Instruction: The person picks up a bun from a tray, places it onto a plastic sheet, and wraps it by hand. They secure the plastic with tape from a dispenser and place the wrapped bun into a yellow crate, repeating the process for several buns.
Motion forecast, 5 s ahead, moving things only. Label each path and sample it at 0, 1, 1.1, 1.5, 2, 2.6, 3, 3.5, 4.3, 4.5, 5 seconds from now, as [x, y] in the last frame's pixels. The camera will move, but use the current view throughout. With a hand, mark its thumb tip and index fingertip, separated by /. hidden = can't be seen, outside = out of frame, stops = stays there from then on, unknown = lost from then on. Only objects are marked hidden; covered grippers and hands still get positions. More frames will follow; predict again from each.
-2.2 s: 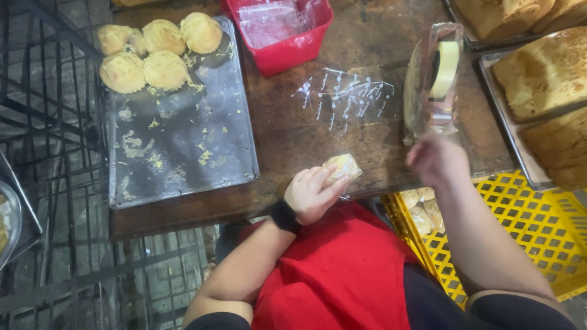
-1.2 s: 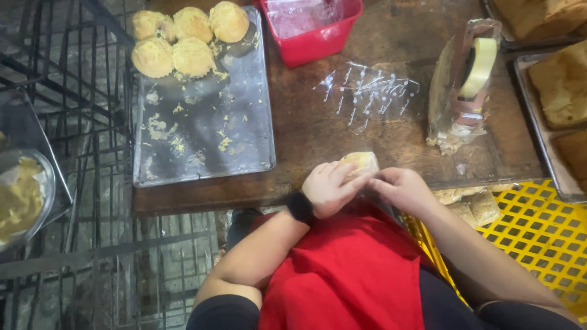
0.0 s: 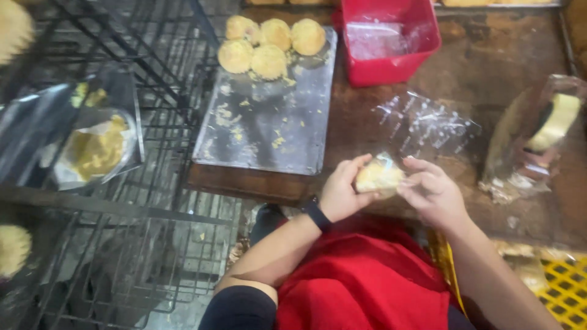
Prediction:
plastic-wrapped bun: [379, 177] [381, 177] [379, 178] [375, 187] [386, 186] [391, 181] [389, 183] [387, 186] [389, 193] [392, 191] [456, 241]
left hand: [376, 195]/[369, 156] [372, 193]/[384, 177] [377, 193]/[383, 182] [375, 186]/[370, 158] [381, 210]/[389, 185] [377, 199]/[390, 188] [375, 202]/[392, 190] [369, 204]/[391, 197] [375, 208]/[383, 191] [377, 208]/[381, 189] [369, 203]/[370, 176]
right hand: [398, 191]/[403, 183] [390, 194]/[397, 173] [389, 193]/[393, 176] [387, 189]/[395, 164] [399, 178]/[398, 178] [548, 147]/[537, 148] [527, 180]/[515, 187] [397, 192]/[399, 198] [398, 209]/[410, 205] [400, 204]/[413, 177] [475, 257]/[458, 228]

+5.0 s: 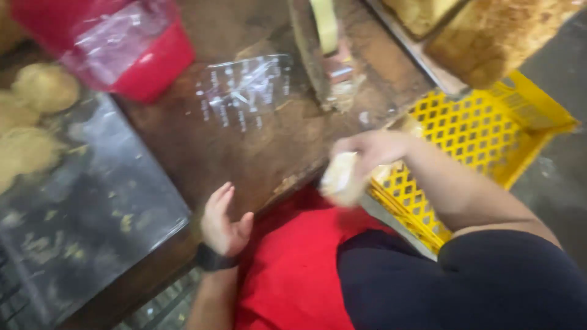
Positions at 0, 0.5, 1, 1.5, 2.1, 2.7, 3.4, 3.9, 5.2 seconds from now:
plastic-wrapped bun: [341, 178] [433, 118] hidden hidden hidden hidden hidden hidden hidden
clear printed plastic sheet: [243, 90] [243, 90] [243, 90] [243, 90] [243, 90] [244, 89] [261, 172] [252, 171] [222, 146]
left hand: [252, 209]/[230, 188] [260, 200]/[243, 183] [261, 200]/[245, 182] [259, 198]/[242, 180] [251, 206]/[235, 189] [243, 200]/[231, 185] [261, 217]/[258, 208] [268, 215]/[266, 205] [220, 145]/[205, 107]
right hand: [360, 181]/[337, 165] [433, 131]/[438, 117] [440, 98]/[442, 100] [441, 115]/[453, 107] [301, 147]/[297, 139] [247, 136]/[243, 117] [278, 199]/[272, 192] [242, 116]/[236, 112] [274, 213]/[273, 211]

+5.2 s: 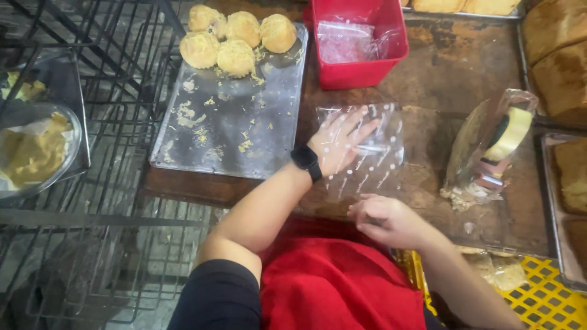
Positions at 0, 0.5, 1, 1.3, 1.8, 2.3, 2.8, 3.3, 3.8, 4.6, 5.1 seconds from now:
round yellow bun: [236, 58] [236, 58] [236, 58] [236, 58] [236, 58] [236, 58] [247, 49] [283, 80] [356, 157] [358, 171] [352, 173]
clear printed plastic sheet: [360, 151] [341, 156] [336, 173] [332, 172] [343, 173] [347, 162] [347, 162] [347, 162] [347, 162] [354, 163] [349, 158]
left hand: [355, 150]/[375, 118] [332, 150]/[340, 116] [329, 127]/[329, 101] [346, 147]/[336, 117] [356, 146]/[356, 113] [236, 60]/[242, 60] [246, 52]/[237, 55] [264, 90]/[276, 81] [345, 177]/[356, 167] [339, 213]/[337, 211] [349, 208]/[358, 193]
right hand: [360, 227]/[363, 225] [352, 199]/[355, 168] [355, 226]/[355, 193] [353, 221]/[360, 204] [362, 186]/[365, 155] [362, 163]/[374, 136] [361, 164]/[374, 136] [378, 157]/[381, 142] [398, 158]/[397, 148] [372, 219]/[377, 212] [372, 169]/[374, 170]

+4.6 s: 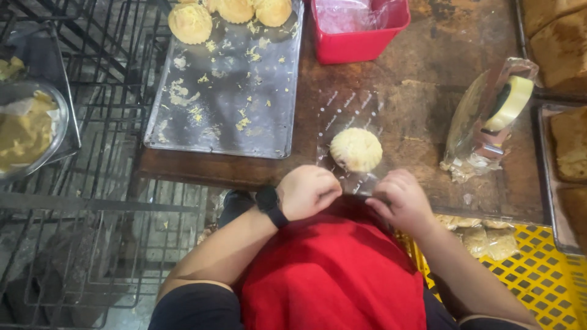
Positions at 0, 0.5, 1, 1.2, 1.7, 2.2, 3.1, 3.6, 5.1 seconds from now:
round yellow bun: [356, 150] [349, 154] [353, 155] [352, 156] [352, 154] [349, 148] [348, 151] [349, 149] [343, 144]
left hand: [336, 194]/[335, 192] [347, 189]/[355, 173] [352, 196]/[364, 168] [348, 197]/[361, 168] [349, 193]/[361, 165] [342, 180]/[354, 161] [335, 181]/[341, 174] [334, 179]/[341, 171] [328, 138]/[316, 118]
right hand: [369, 199]/[374, 192] [368, 150]/[370, 150] [369, 131]/[377, 117] [360, 111]/[367, 86] [361, 117]/[361, 113] [363, 170]/[357, 160] [511, 150]/[510, 148] [512, 152]/[511, 148] [358, 161]/[359, 157]

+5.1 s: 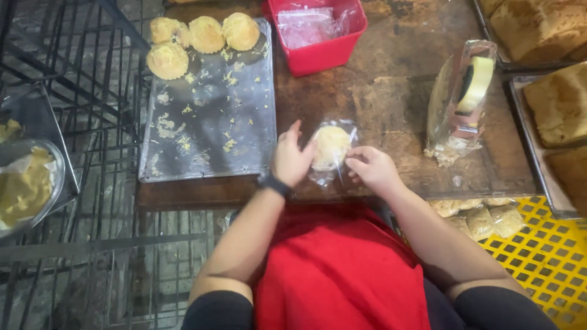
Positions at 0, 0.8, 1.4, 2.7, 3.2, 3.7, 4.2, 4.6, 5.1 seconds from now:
round yellow bun: [330, 148] [340, 164] [339, 170] [347, 168] [346, 166] [349, 163] [350, 167] [350, 166] [344, 165]
clear printed plastic sheet: [332, 151] [340, 161] [340, 167] [349, 168] [348, 167] [351, 163] [352, 167] [352, 166] [345, 165]
left hand: [315, 144]/[302, 127] [337, 182]/[338, 168] [336, 171]/[327, 158] [340, 185]/[348, 170] [340, 182]/[348, 169] [341, 179]/[351, 166] [339, 188]/[354, 176] [341, 183]/[349, 173] [337, 180]/[334, 165]
right hand: [349, 162]/[349, 158] [353, 177]/[349, 161] [348, 170]/[346, 157] [483, 127]/[478, 125] [485, 144]/[482, 144] [428, 170]/[427, 176] [362, 176]/[365, 183] [359, 180]/[367, 184] [347, 180]/[359, 153]

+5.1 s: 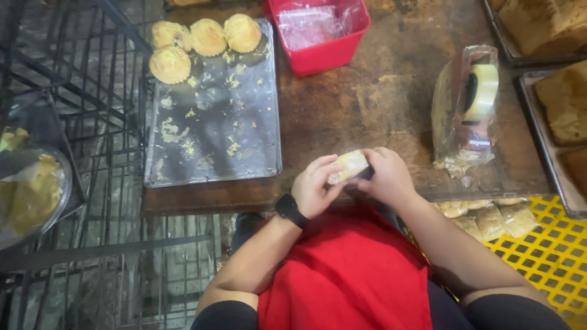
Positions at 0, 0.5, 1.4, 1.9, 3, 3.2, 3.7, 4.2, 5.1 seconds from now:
round yellow bun: [349, 167] [351, 169] [346, 157] [339, 160] [341, 169] [344, 173] [345, 168] stops
clear printed plastic sheet: [349, 167] [352, 169] [347, 152] [338, 156] [341, 168] [344, 172] [346, 168] stops
left hand: [342, 184]/[338, 169] [341, 182]/[342, 140] [336, 176]/[333, 157] [336, 176]/[339, 168] [339, 169]/[329, 157] [340, 172]/[340, 159] [340, 186]/[346, 172] stops
right hand: [352, 182]/[363, 154] [353, 181]/[348, 153] [358, 171]/[365, 155] [350, 173]/[346, 158] [347, 171]/[342, 158] [348, 169]/[346, 161] [375, 160]/[370, 159] [487, 127]/[483, 124] [482, 157]/[474, 155]

